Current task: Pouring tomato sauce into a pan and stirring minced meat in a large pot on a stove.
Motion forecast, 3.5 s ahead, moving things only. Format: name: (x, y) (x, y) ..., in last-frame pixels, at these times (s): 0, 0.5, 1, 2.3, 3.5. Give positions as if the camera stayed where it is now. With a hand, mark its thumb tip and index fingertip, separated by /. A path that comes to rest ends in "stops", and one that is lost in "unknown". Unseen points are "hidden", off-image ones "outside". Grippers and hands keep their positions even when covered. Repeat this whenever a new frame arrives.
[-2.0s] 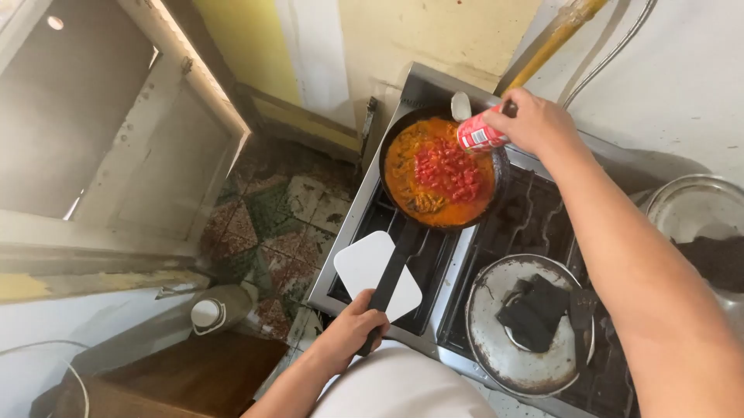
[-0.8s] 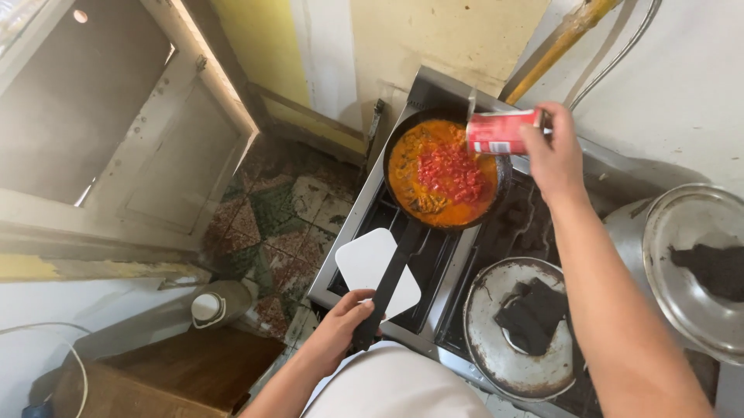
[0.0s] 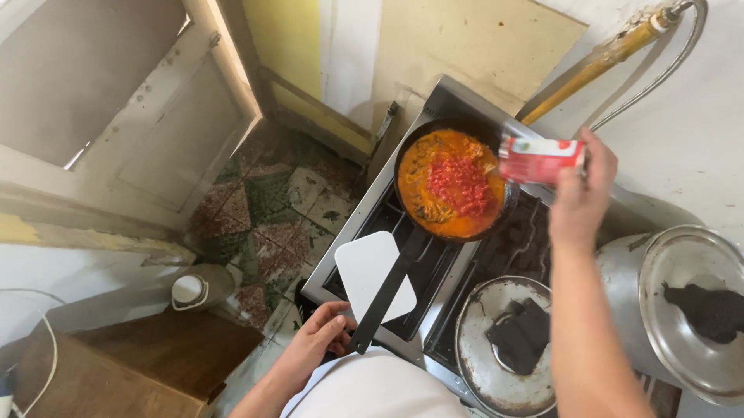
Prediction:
red tomato can: (541, 161) (473, 161) (485, 170) (524, 240) (542, 304)
left hand: (341, 314)/(352, 308) (346, 320)/(354, 309) (342, 310)/(350, 302) (376, 287)/(384, 272) (546, 346)/(572, 322)
right hand: (568, 170)/(580, 133) (481, 169)/(496, 135) (494, 179)/(508, 150) (551, 240)/(539, 224) (544, 287)/(523, 285)

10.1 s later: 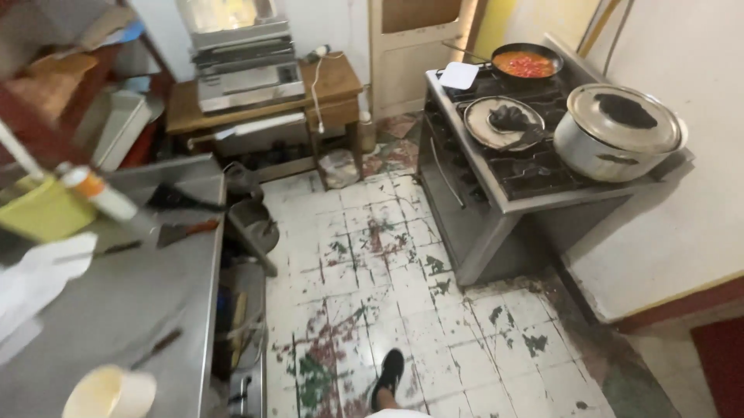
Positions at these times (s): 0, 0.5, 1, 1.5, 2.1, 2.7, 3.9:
black spatula: (524, 142) (524, 142) (526, 134) (532, 138) (519, 72) (534, 50) (530, 45)

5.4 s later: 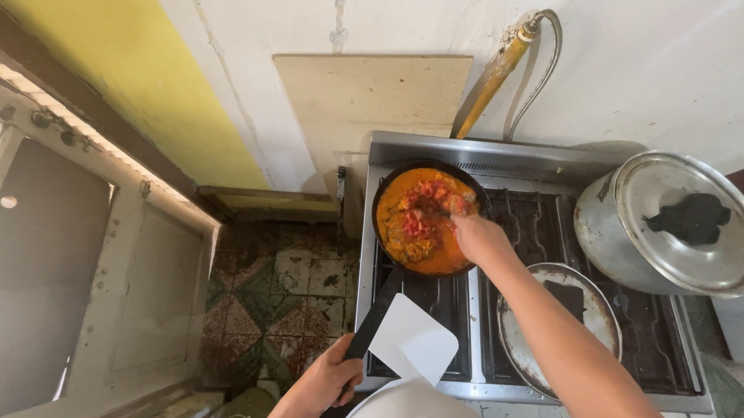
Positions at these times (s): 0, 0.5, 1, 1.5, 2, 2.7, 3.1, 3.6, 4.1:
black spatula: (439, 212) (467, 198) (451, 192) (460, 243) (445, 252) (455, 220) (436, 214) (449, 243) (440, 184)
left hand: (364, 358)/(350, 334) (363, 362)/(369, 345) (365, 362)/(370, 355) (366, 363)/(372, 355) (366, 360)/(369, 353) (364, 361)/(349, 335) (366, 361)/(372, 350) (367, 361)/(375, 351) (369, 363)/(369, 363)
right hand: (459, 230)/(453, 219) (476, 198)/(472, 188) (461, 197)/(451, 191) (485, 269)/(477, 248) (452, 279)/(453, 258) (466, 237)/(464, 224) (450, 229)/(444, 220) (475, 258)/(457, 245) (451, 196)/(447, 184)

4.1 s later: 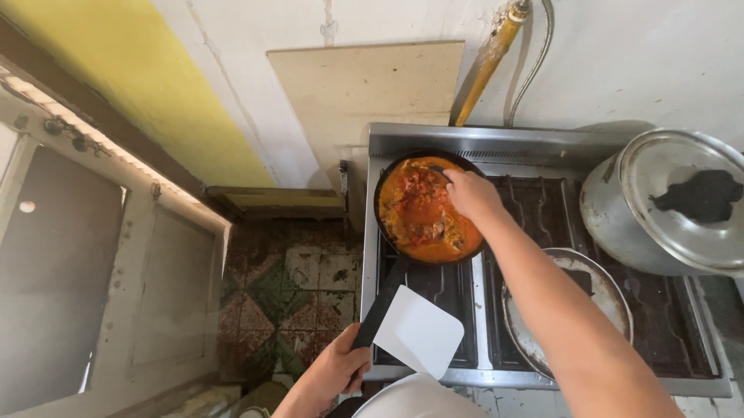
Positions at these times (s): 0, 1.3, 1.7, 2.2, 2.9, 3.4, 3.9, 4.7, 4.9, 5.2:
black spatula: (438, 172) (473, 197) (461, 174) (471, 176) (420, 186) (422, 213) (469, 262) (460, 204) (440, 205) (434, 211)
left hand: (371, 349)/(371, 349) (377, 346)/(383, 340) (378, 348)/(374, 349) (377, 348)/(383, 328) (374, 351)/(383, 337) (374, 347)/(384, 326) (375, 343)/(385, 324) (375, 344)/(383, 325) (374, 343)/(385, 331) (375, 346)/(384, 336)
right hand: (450, 183)/(446, 172) (489, 217)/(485, 202) (477, 187)/(475, 178) (483, 184)/(478, 179) (437, 201)/(428, 193) (450, 230)/(430, 217) (489, 284)/(480, 274) (478, 221)/(476, 210) (452, 224)/(451, 212) (447, 231)/(441, 217)

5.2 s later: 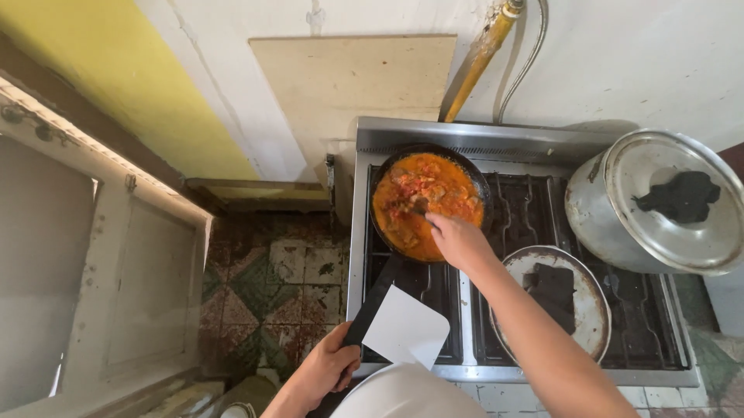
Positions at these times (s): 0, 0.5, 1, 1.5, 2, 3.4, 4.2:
black spatula: (421, 209) (426, 198) (433, 246) (468, 241) (452, 224) (454, 187) (463, 185)
left hand: (360, 347)/(369, 336) (360, 345)/(370, 330) (361, 347)/(372, 331) (361, 346)/(371, 322) (363, 347)/(357, 347) (369, 343)/(364, 341) (368, 342)/(374, 331)
right hand: (434, 230)/(428, 215) (441, 216)/(435, 208) (461, 271)/(452, 253) (486, 263)/(479, 245) (469, 245)/(462, 231) (472, 197)/(463, 198) (483, 202)/(475, 195)

